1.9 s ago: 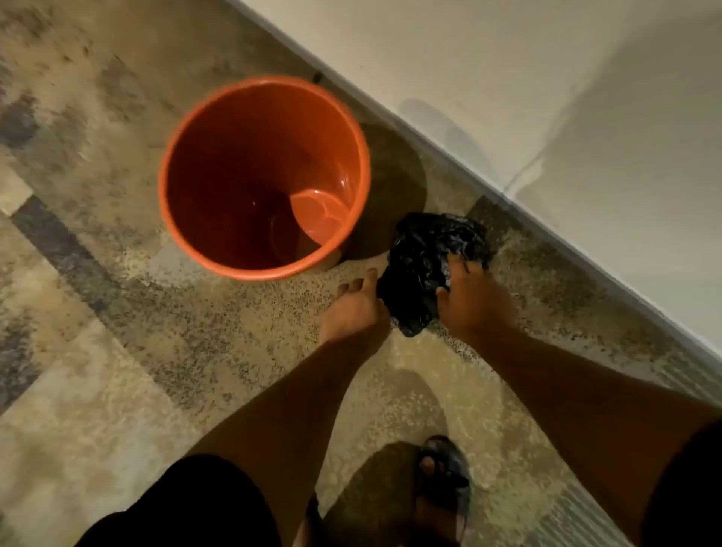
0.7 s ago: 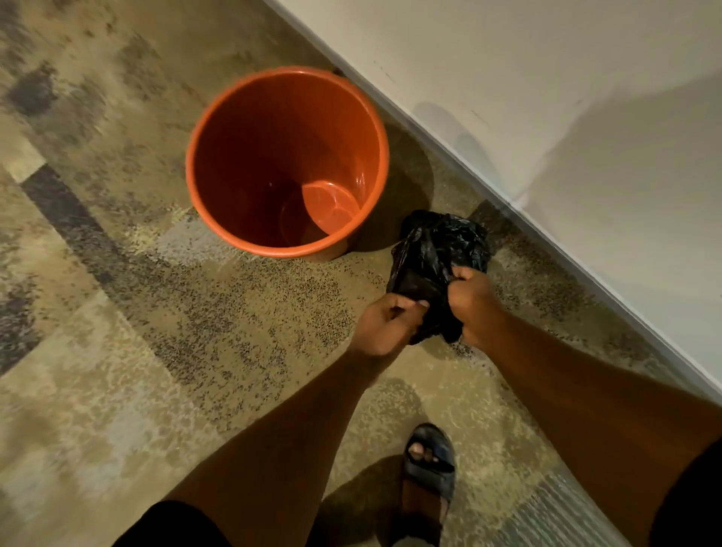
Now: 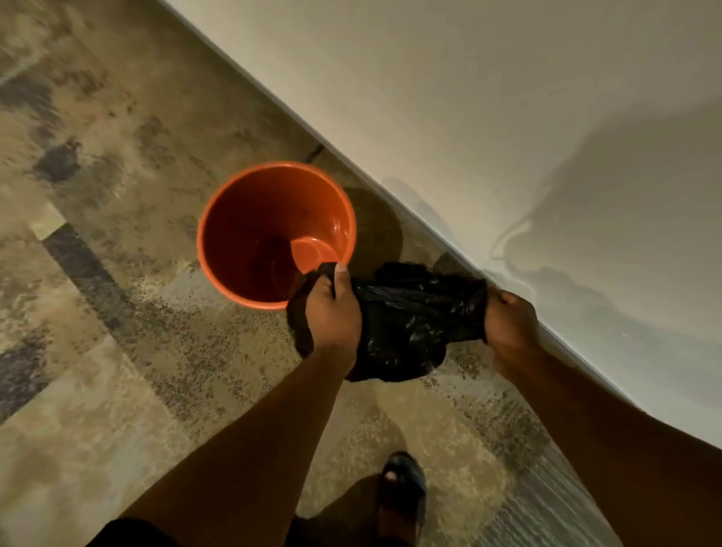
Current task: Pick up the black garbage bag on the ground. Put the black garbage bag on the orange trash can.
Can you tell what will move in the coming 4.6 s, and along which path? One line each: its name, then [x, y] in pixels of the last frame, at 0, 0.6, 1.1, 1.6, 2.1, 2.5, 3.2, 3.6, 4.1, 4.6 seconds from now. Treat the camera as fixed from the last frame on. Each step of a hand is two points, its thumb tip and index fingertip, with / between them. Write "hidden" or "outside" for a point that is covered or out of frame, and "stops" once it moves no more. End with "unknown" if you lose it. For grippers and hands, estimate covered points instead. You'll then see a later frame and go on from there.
black garbage bag: [393, 323] [345, 280] [331, 174] [301, 195] [280, 208] [259, 213] [242, 245] [231, 236] [279, 252] [289, 263]
left hand: [339, 264]/[354, 290] [263, 204]/[292, 243] [248, 162]/[254, 155] [255, 261]/[233, 235] [210, 183]/[229, 181] [189, 169]/[206, 157] [151, 193]/[154, 209] [95, 188]/[115, 184] [165, 241]/[177, 251] [188, 255]/[195, 268]
right hand: [484, 279]/[480, 303] [415, 274]/[407, 266] [476, 148]/[462, 137] [357, 213]/[362, 223] [356, 123]/[362, 106] [297, 198]/[299, 180] [287, 171]/[302, 190] [309, 212]/[309, 207] [326, 208]/[325, 220] [346, 196]/[332, 213]

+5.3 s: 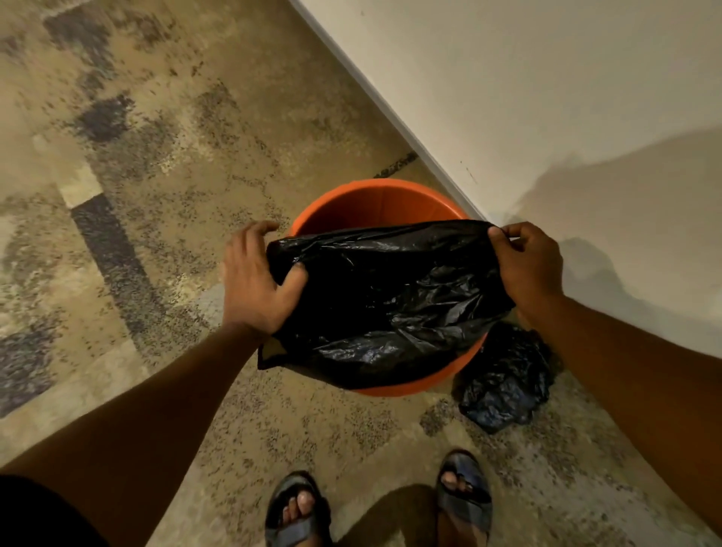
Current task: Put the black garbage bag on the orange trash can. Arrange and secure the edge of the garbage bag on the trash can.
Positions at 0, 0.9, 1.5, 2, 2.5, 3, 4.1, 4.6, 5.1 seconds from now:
black garbage bag: [386, 302] [381, 270] [381, 269] [386, 271] [390, 270] [404, 303] [389, 292] [393, 293] [388, 285]
left hand: [299, 264]/[280, 231] [325, 174]/[317, 170] [316, 178]/[307, 200] [304, 278]/[278, 289] [273, 314]/[289, 323] [305, 365]/[312, 369] [328, 393]/[335, 400] [232, 322]/[237, 320] [332, 220]/[330, 224]
right hand: [494, 226]/[495, 237] [491, 197]/[483, 191] [496, 224]/[475, 221] [488, 263]/[508, 258] [510, 294]/[504, 277] [481, 342]/[471, 321] [493, 326]/[472, 318] [510, 299]/[483, 313] [508, 238]/[493, 253]

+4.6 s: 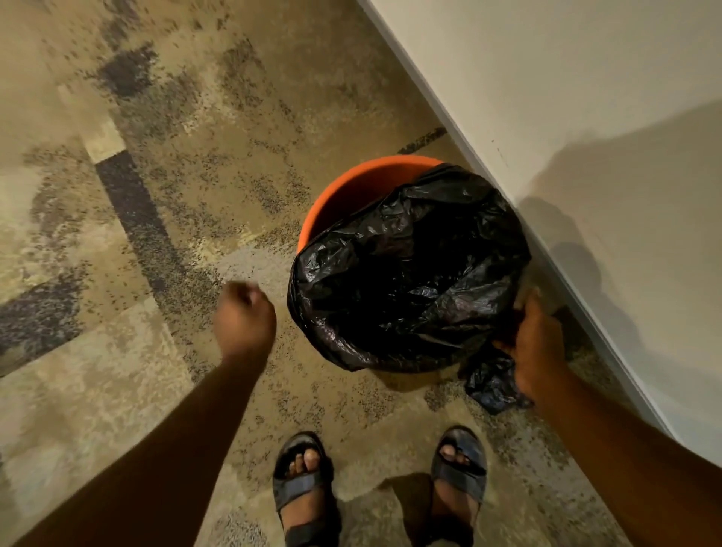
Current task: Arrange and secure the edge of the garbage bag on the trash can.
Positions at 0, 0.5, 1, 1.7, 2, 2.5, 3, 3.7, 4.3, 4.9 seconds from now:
black garbage bag: [412, 273] [409, 265] [406, 270] [411, 259] [411, 266] [405, 257] [403, 263] [402, 263] [413, 261] [413, 259]
left hand: [254, 289]/[259, 288] [358, 195]/[355, 199] [327, 171]/[314, 193] [329, 172]/[319, 192] [325, 190]/[320, 206] [287, 232]/[305, 255] [316, 304]/[310, 319] [313, 329]/[317, 331] [311, 242]/[312, 239] [312, 247]/[318, 245]
right hand: [531, 289]/[501, 300] [537, 227]/[518, 240] [469, 172]/[463, 178] [425, 146]/[444, 174] [418, 151]/[430, 158] [353, 277]/[372, 288] [333, 341]/[342, 325] [321, 379]/[329, 388] [385, 230]/[378, 249] [432, 239]/[431, 242]

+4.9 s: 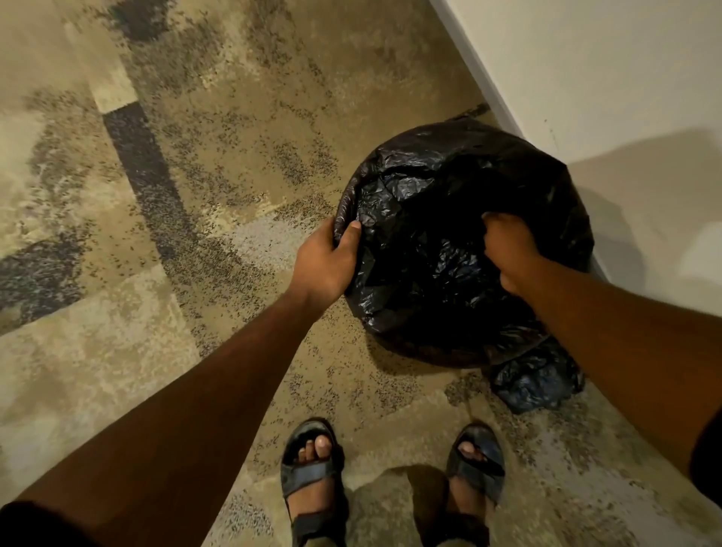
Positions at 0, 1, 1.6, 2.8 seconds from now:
black garbage bag: [463, 242] [457, 242] [464, 241] [539, 133]
orange trash can: [463, 246] [463, 246] [467, 245] [541, 138]
left hand: [354, 219]/[358, 218] [313, 216]/[334, 228] [352, 234]/[362, 229] [435, 109]/[432, 119]
right hand: [483, 222]/[477, 225] [611, 234]/[574, 248] [563, 277]/[564, 280] [630, 171]/[624, 186]

